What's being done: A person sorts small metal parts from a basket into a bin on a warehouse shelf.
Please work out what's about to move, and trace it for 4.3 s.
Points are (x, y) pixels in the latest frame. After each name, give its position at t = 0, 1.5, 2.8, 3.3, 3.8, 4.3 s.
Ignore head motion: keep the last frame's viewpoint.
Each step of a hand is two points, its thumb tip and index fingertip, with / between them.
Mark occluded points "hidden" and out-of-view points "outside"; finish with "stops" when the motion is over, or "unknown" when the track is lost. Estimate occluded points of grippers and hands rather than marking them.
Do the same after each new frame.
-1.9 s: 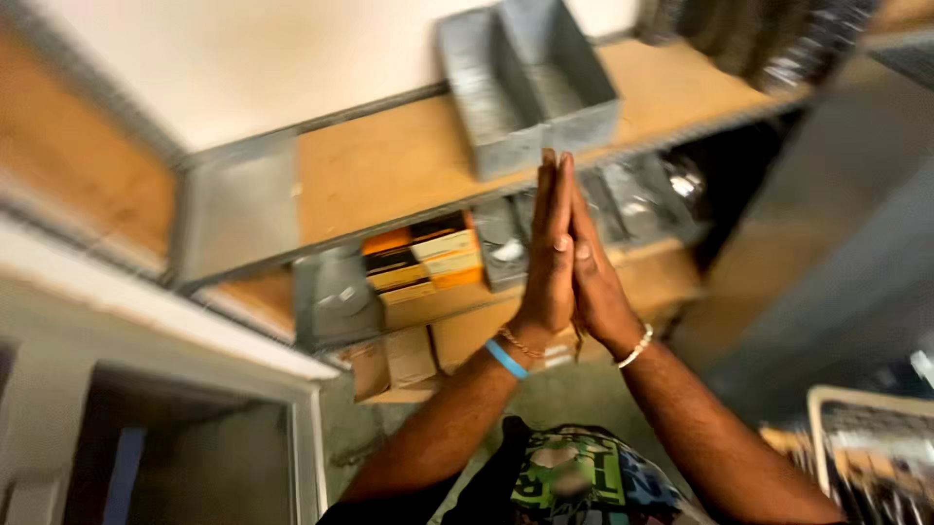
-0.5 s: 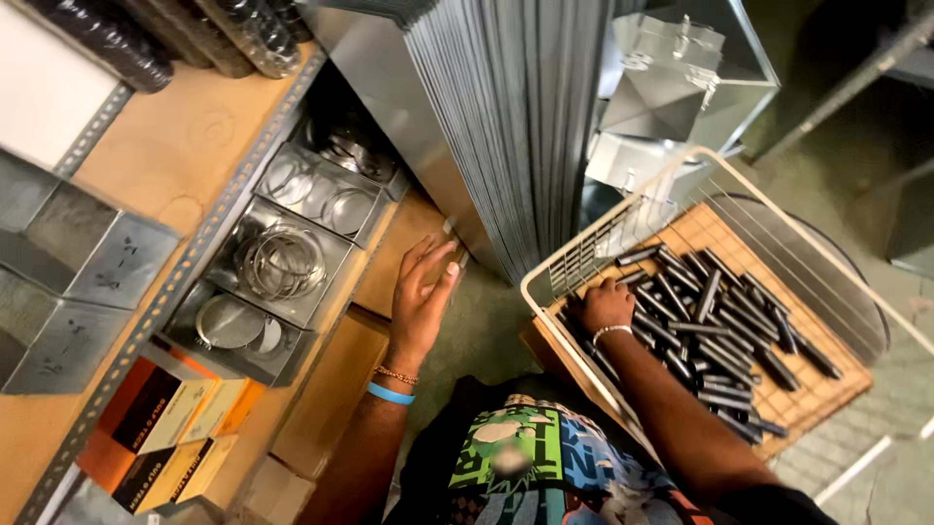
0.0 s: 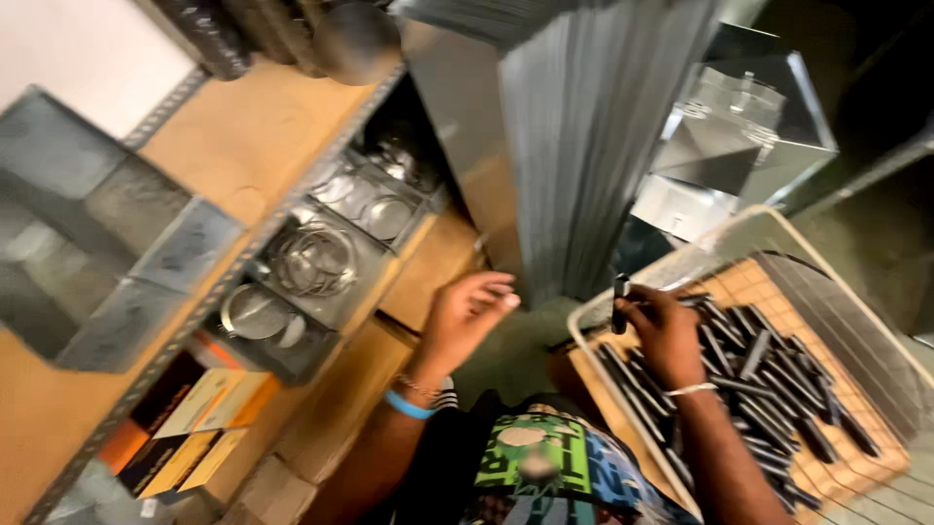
short black metal pipe: (620, 303) (153, 229) hidden hidden hidden (196, 216)
short black metal pipe: hidden hidden hidden (658, 337) (608, 305) (225, 221)
left hand: (517, 303)/(511, 277) (5, 368)/(58, 351) (512, 264)/(515, 271) (581, 292)/(578, 300) (459, 285)/(466, 285) (188, 313)/(216, 317)
right hand: (616, 305)/(626, 293) (195, 245)/(180, 237) (696, 379)/(709, 376) (642, 362)/(652, 347) (601, 303)/(616, 283) (221, 214)/(216, 168)

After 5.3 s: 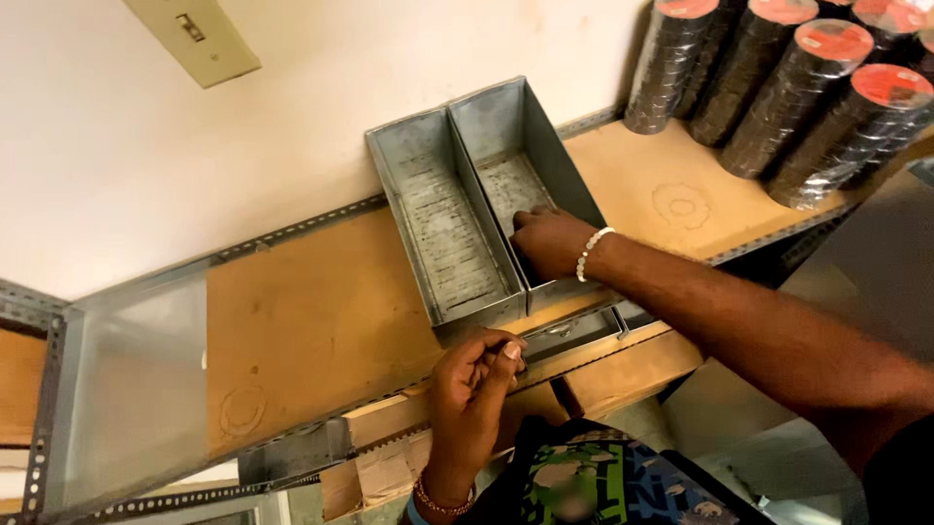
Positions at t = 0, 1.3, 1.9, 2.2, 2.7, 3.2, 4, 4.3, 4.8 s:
short black metal pipe: (522, 233) (572, 236) stops
short black metal pipe: hidden hidden hidden outside outside (706, 251) (646, 254) (626, 247) (594, 235)
left hand: (512, 346)/(528, 352) (843, 493)/(849, 466) outside outside (798, 428)/(785, 394) (467, 264)/(472, 243) (529, 219)/(534, 207) (621, 205)/(623, 197) (669, 252)/(669, 231)
right hand: (537, 259)/(528, 253) outside outside outside outside (712, 238)/(742, 189) (635, 273)/(635, 264) (703, 295)/(701, 287) (851, 284)/(882, 265)

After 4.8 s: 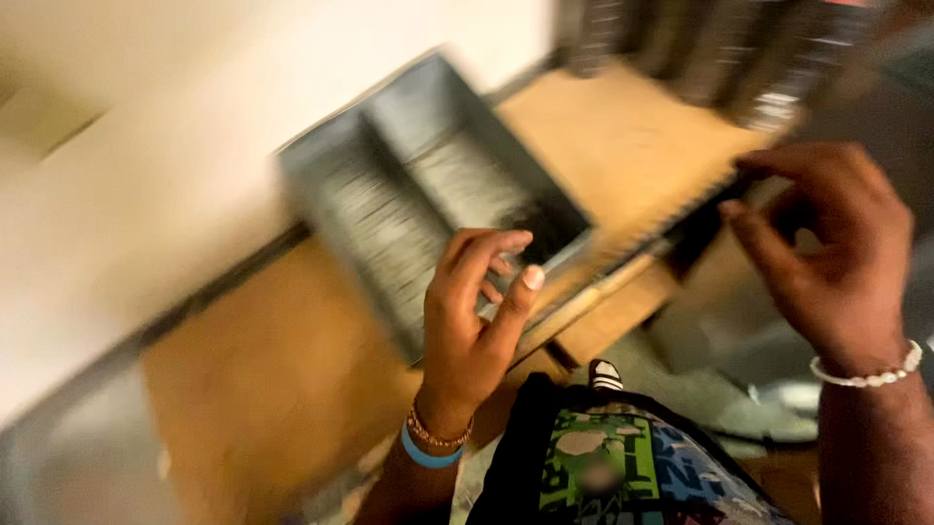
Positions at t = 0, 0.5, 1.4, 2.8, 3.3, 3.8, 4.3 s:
short black metal pipe: (495, 248) (463, 252) stops
short black metal pipe: hidden hidden (933, 444) (446, 232) (450, 239) (473, 244) (473, 244)
left hand: (532, 272)/(530, 242) (755, 337)/(754, 314) outside (368, 361)/(352, 332) (351, 372)/(332, 350) (407, 341)/(393, 312) (665, 365)/(664, 320)
right hand: (729, 200)/(746, 171) outside outside (436, 243)/(410, 198) (440, 261)/(435, 262) (451, 240)/(431, 221) outside

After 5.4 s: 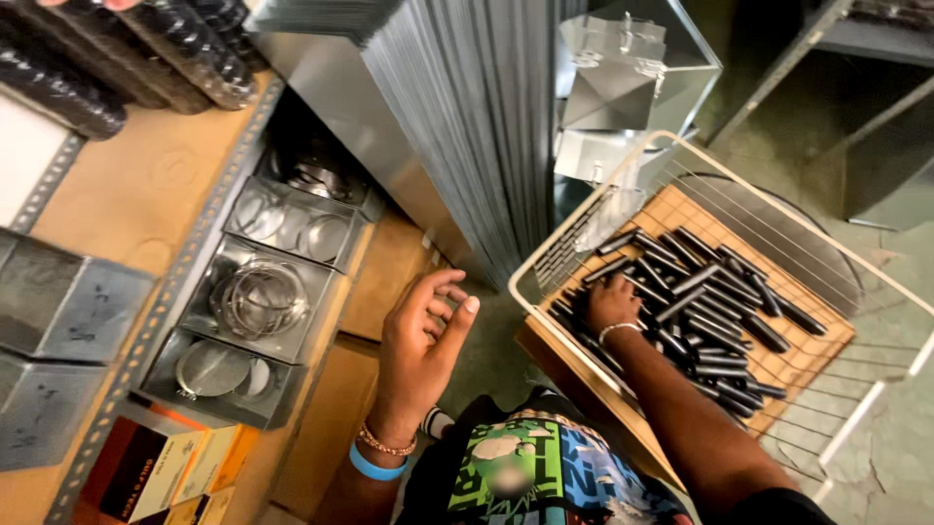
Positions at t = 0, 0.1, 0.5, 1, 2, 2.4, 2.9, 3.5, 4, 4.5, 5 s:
short black metal pipe: (591, 296) (593, 292) (622, 280) (314, 214) (117, 325) hidden hidden hidden hidden hidden hidden
short black metal pipe: hidden hidden hidden hidden hidden hidden hidden hidden (598, 289) (480, 233) (72, 254)
left hand: (470, 299)/(462, 277) (456, 298)/(447, 277) (356, 285)/(359, 266) (44, 350)/(58, 322) outside outside (158, 313)/(170, 289) (496, 260)/(487, 241) (483, 260)/(472, 240) (295, 296)/(288, 274) (52, 401)/(59, 378)
right hand: (596, 298)/(599, 293) (599, 295)/(604, 287) (606, 295)/(616, 282) (310, 219)/(307, 150) (119, 313)/(119, 317) (114, 305)/(95, 317) (330, 177)/(304, 156) (642, 286)/(649, 268) (599, 300)/(611, 284) (482, 251)/(484, 175) (91, 274)/(11, 215)

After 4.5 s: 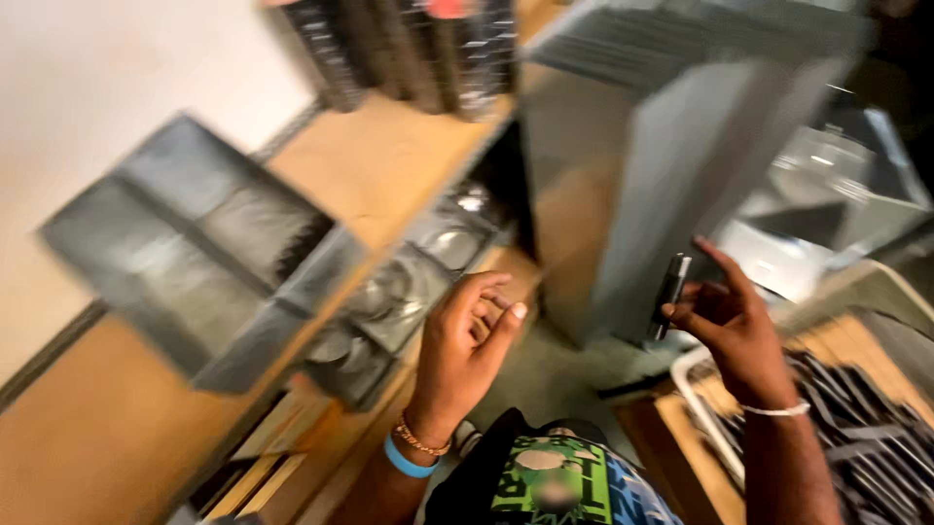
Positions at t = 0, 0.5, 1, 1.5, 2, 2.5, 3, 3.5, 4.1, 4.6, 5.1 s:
short black metal pipe: (670, 298) (340, 204) (299, 206) (311, 211) hidden hidden hidden hidden hidden hidden hidden
short black metal pipe: hidden hidden hidden hidden hidden hidden (742, 418) (747, 395) (543, 283) (299, 194) (309, 233)
left hand: (518, 307)/(511, 282) (290, 331)/(291, 310) (220, 345)/(212, 330) (232, 322)/(233, 308) (379, 296)/(380, 275) (635, 329)/(630, 309) (717, 378)/(704, 355) (675, 362)/(665, 342) (420, 319)/(415, 296) (263, 350)/(265, 332) (226, 364)/(225, 353)
right hand: (670, 316)/(693, 242) (344, 226)/(309, 156) (309, 210)/(304, 204) (316, 212)/(321, 217) (503, 220)/(503, 192) (856, 378)/(863, 365) (735, 435)/(737, 429) (742, 422)/(745, 410) (539, 296)/(538, 256) (296, 209)/(267, 158) (315, 226)/(318, 225)

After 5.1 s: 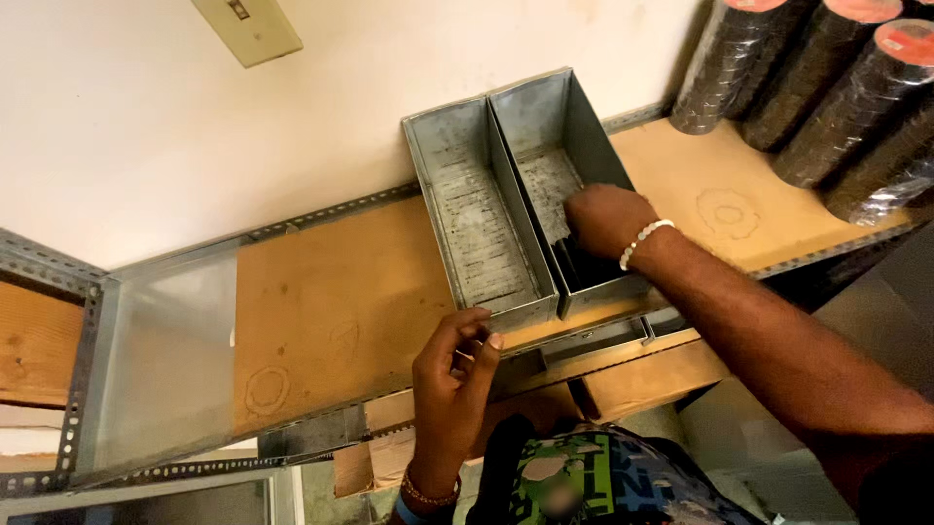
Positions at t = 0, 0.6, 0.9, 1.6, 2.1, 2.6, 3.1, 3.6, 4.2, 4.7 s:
short black metal pipe: hidden hidden hidden hidden outside outside (776, 308) (576, 221) (575, 237) hidden
left hand: (497, 336)/(494, 320) (617, 364)/(618, 341) (760, 432)/(767, 408) outside outside (862, 496)/(862, 466) (659, 346)/(663, 326) (539, 289)/(537, 273) (536, 286)/(534, 272) (680, 344)/(680, 320)
right hand: (587, 229)/(585, 227) (750, 286)/(754, 253) outside outside outside outside (774, 319)/(820, 255) (573, 227)/(573, 200) (575, 241)/(587, 231) (789, 262)/(765, 238)

